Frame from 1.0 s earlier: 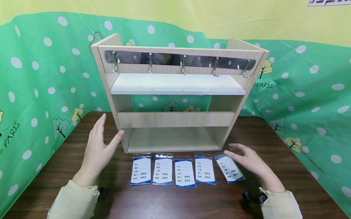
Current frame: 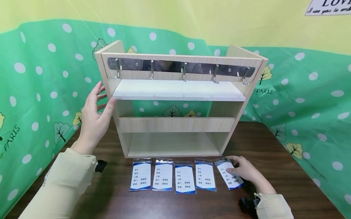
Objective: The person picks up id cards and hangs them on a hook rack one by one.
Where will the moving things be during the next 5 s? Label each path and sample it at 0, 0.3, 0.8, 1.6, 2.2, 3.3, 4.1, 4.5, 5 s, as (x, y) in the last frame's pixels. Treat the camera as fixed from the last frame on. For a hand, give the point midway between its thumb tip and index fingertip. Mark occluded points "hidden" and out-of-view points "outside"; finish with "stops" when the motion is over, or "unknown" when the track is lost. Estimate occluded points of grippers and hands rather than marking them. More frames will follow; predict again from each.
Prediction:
blue and white ID card in clear sleeve: (230, 175) (231, 175) (230, 176) (229, 176) (228, 176) (229, 175) (234, 174) (233, 169) (231, 164)
left hand: (112, 89) (109, 78) (105, 61) (110, 51) stops
right hand: (232, 165) (233, 166) (233, 165) (233, 168) (232, 166) (233, 163) (236, 161) (236, 155) (235, 148)

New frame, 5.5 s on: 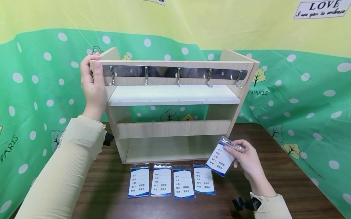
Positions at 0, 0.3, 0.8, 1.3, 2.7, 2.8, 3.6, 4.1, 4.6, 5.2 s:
blue and white ID card in clear sleeve: (223, 158) (223, 153) (220, 151) (223, 145) (229, 115) (230, 114) (235, 105) (238, 102) stops
right hand: (235, 146) (236, 145) (236, 142) (237, 135) (246, 100) (247, 98) (253, 88) (250, 88) stops

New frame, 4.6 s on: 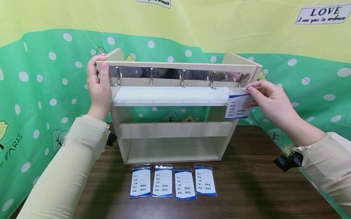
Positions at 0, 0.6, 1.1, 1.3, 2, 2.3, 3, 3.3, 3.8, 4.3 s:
right hand: (253, 89) (252, 88) (251, 88) (250, 88) (248, 89) (248, 88) (255, 91) (254, 98) (251, 109) (244, 121)

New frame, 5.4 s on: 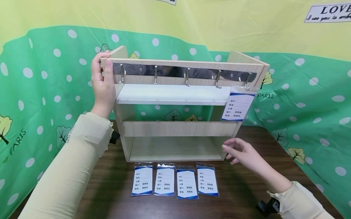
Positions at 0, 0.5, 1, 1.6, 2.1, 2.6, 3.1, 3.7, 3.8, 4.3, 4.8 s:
right hand: (229, 146) (226, 152) (225, 156) (220, 165) (217, 170) (213, 176) stops

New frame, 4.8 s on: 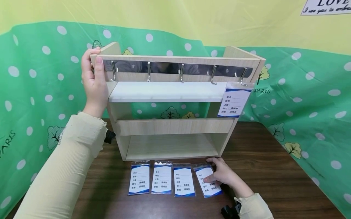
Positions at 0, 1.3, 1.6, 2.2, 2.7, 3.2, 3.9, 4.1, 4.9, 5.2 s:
blue and white ID card in clear sleeve: (208, 181) (209, 180) (209, 180) (209, 179) (209, 177) (210, 174) (210, 163) (210, 161) (206, 155) (206, 155)
right hand: (211, 172) (214, 172) (215, 171) (215, 175) (216, 175) (219, 172) (217, 160) (217, 157) (214, 151) (214, 150)

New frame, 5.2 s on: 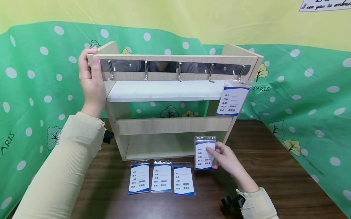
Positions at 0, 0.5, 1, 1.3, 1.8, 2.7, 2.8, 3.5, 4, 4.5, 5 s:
blue and white ID card in clear sleeve: (205, 153) (205, 152) (202, 150) (202, 148) (203, 147) (200, 151) (199, 152) (195, 156) (196, 155) (195, 156) (193, 157)
right hand: (213, 149) (214, 147) (210, 145) (211, 144) (214, 142) (211, 144) (209, 145) (205, 149) (206, 148) (205, 150) (202, 153)

